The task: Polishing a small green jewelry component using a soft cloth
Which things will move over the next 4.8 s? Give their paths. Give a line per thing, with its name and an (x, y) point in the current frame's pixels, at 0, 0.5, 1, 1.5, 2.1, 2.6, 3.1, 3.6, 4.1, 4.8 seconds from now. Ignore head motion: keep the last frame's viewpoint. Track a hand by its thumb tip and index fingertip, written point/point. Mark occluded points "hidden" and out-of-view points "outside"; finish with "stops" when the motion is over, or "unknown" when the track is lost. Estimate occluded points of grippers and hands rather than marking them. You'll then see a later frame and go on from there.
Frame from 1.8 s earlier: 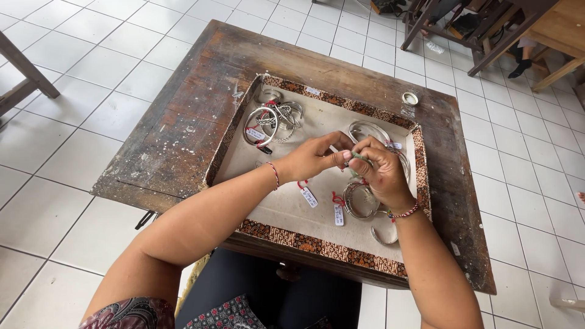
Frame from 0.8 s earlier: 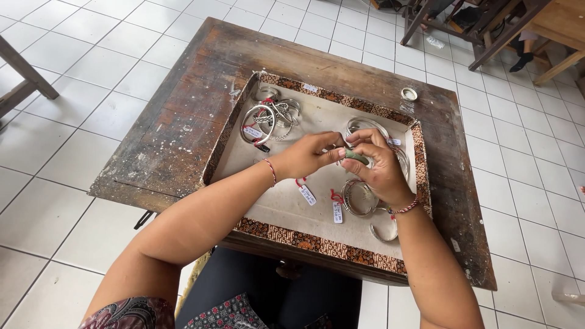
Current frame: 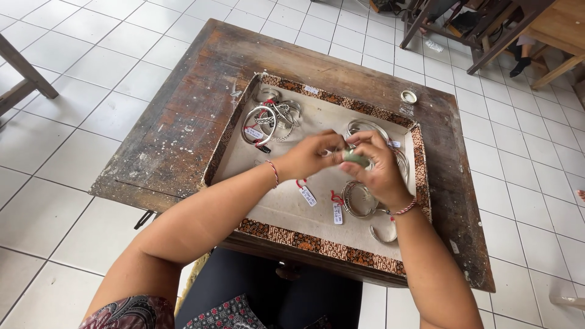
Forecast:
green polishing cloth: (356, 159) (356, 163) (362, 152) (346, 174) (317, 208) (308, 202) (308, 202) (309, 202) (325, 204) (357, 155)
small silver jewelry piece: (342, 150) (344, 153) (345, 151) (330, 171) hidden hidden hidden hidden hidden (343, 150)
white price tag with red string: (307, 195) (307, 195) (307, 195) (307, 195) (300, 180) (302, 181) (302, 181) (304, 181) (312, 181) (312, 181)
left hand: (348, 157)/(344, 153) (346, 160)/(346, 160) (344, 138)/(348, 150) (329, 117)/(339, 120) (317, 109)/(324, 106) (313, 106)/(323, 106) (304, 100)/(327, 103) (300, 98)/(328, 102) (294, 97)/(339, 104) (352, 158)/(352, 156)
right hand: (340, 165)/(351, 166) (340, 166)/(354, 170) (351, 154)/(358, 164) (329, 182)/(344, 186) (303, 216)/(317, 208) (304, 211)/(320, 200) (303, 211)/(319, 200) (303, 211)/(320, 199) (312, 214)/(328, 208) (347, 157)/(353, 169)

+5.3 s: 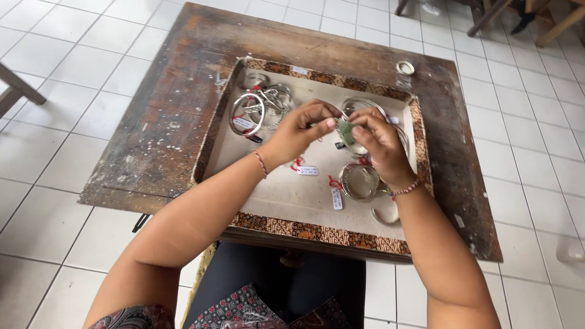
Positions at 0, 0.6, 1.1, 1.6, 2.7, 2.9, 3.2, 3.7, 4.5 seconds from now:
green polishing cloth: (346, 132) (294, 138) (310, 139) (345, 142) (345, 141) (347, 149) (344, 141) stops
small silver jewelry piece: (342, 119) hidden hidden (347, 129) (339, 131) (340, 135) (331, 122) (337, 128) (336, 131)
left hand: (334, 124)/(331, 129) (289, 132)/(285, 135) (308, 134)/(305, 135) (341, 134)/(337, 139) (339, 133)/(333, 139) (344, 135)/(339, 139) (336, 124)/(341, 118) (337, 124)/(345, 122) (334, 117)/(341, 121)
right hand: (357, 129)/(351, 133) (295, 139)/(299, 140) (311, 139)/(316, 141) (347, 140)/(349, 145) (350, 143)/(349, 146) (344, 143)/(348, 152) (348, 141)/(348, 144) (349, 138)/(349, 146) (345, 142)/(342, 139)

